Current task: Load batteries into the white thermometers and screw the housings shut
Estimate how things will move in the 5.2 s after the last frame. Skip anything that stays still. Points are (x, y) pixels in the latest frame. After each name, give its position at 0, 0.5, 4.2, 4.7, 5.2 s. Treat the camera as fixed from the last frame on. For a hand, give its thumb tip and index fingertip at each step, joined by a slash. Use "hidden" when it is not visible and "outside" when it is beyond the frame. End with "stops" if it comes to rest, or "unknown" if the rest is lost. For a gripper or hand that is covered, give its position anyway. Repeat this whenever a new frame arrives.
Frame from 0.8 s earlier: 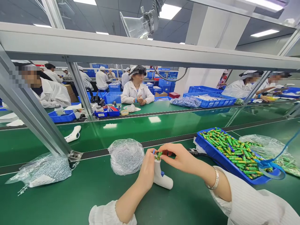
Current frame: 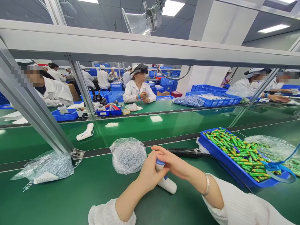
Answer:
white infrared thermometer: (165, 180) (169, 178) hidden hidden (217, 118)
black electric screwdriver: (187, 153) (187, 153) hidden hidden (213, 155)
left hand: (167, 167)/(165, 157) (164, 171)/(161, 156) (130, 154)/(129, 154) (165, 155)/(157, 162) (162, 156)/(156, 167)
right hand: (156, 153)/(151, 149) (161, 166)/(154, 157) unknown

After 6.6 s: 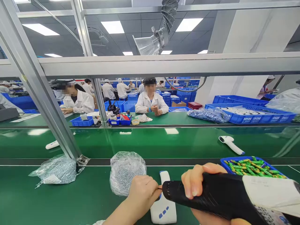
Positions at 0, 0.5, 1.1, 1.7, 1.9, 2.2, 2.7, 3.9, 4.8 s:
white infrared thermometer: (164, 204) (164, 204) (164, 204) (168, 201) (171, 204) (174, 204) (176, 206) (166, 208) (156, 210)
black electric screwdriver: hidden hidden hidden (168, 146) (158, 138) (145, 140) (140, 143) (194, 208) (184, 172)
left hand: (157, 181)/(154, 192) (158, 184)/(153, 193) (161, 188)/(151, 199) outside/(172, 201) outside/(174, 203) outside/(177, 204) outside/(179, 205) (160, 202)/(166, 187) (154, 205)/(168, 198)
right hand: outside/(208, 167) outside/(202, 168) (221, 202)/(204, 184) (199, 167)/(190, 149) (178, 152)/(175, 142) (167, 148)/(166, 141) (162, 149)/(163, 144) (220, 174)/(211, 179) (251, 160)/(253, 162)

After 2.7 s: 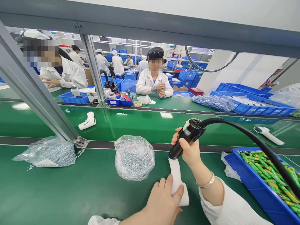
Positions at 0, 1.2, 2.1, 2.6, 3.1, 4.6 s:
white infrared thermometer: (178, 184) (169, 186) (168, 195) (174, 195) (172, 184) (155, 156)
black electric screwdriver: (187, 139) outside (250, 183) stops
green batteries: hidden hidden hidden hidden (193, 133) (168, 151)
left hand: (180, 210)/(182, 184) (165, 181)/(170, 168) (165, 189)/(182, 185) (175, 195)/(181, 193) (176, 146)/(172, 155) (161, 149)/(166, 151)
right hand: (179, 136)/(176, 130) (233, 162)/(222, 166) (260, 149)/(260, 151) (246, 149)/(251, 151) (211, 135)/(207, 128) (165, 153)/(162, 150)

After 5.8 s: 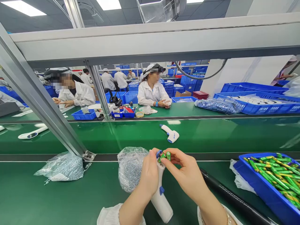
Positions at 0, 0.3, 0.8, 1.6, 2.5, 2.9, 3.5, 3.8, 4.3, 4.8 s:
white infrared thermometer: (160, 194) (162, 194) (160, 190) (159, 189) (151, 176) (144, 178) (151, 193) (156, 192) (164, 191) (161, 186)
white infrared thermometer: (171, 134) (171, 134) (171, 134) (171, 134) (171, 134) (179, 129) (179, 174) (179, 174) hidden hidden
left hand: (152, 148)/(162, 161) (153, 149)/(164, 160) (148, 147)/(159, 158) (148, 145)/(159, 158) (143, 142)/(148, 149) (126, 144)/(139, 147) (144, 146)/(148, 146) (141, 147)/(147, 146) (145, 148)/(153, 141) (147, 147)/(159, 144)
right hand: (163, 157)/(161, 155) (163, 156)/(159, 154) (165, 157)/(163, 154) (163, 160)/(161, 155) (171, 122)/(172, 121) (180, 137)/(181, 132) (161, 156)/(152, 147) (147, 178)/(152, 147) (157, 168)/(156, 144) (157, 173)/(156, 145)

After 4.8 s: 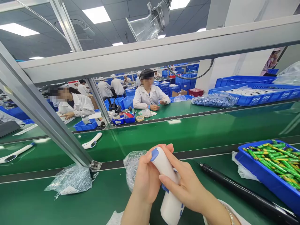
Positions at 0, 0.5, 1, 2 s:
white infrared thermometer: (169, 184) (170, 181) (171, 180) (170, 177)
left hand: (151, 150)/(162, 145) (151, 156)/(165, 147) (154, 153)/(166, 147) (159, 156)/(163, 145)

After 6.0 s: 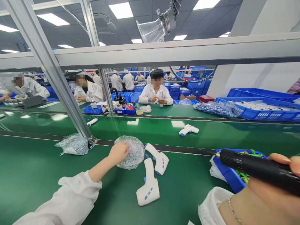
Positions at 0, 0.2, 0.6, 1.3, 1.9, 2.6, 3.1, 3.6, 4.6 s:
black electric screwdriver: hidden hidden (238, 160) (222, 163) (213, 165) (211, 164) (209, 163) (210, 163) (212, 163)
left hand: (136, 146)/(137, 146) (128, 153)/(129, 155) (130, 145)/(130, 148) (145, 147)/(146, 157) (153, 169)/(150, 167) (151, 166)/(150, 166) (156, 167)/(155, 167) (153, 164)/(154, 168) (152, 164)/(152, 168)

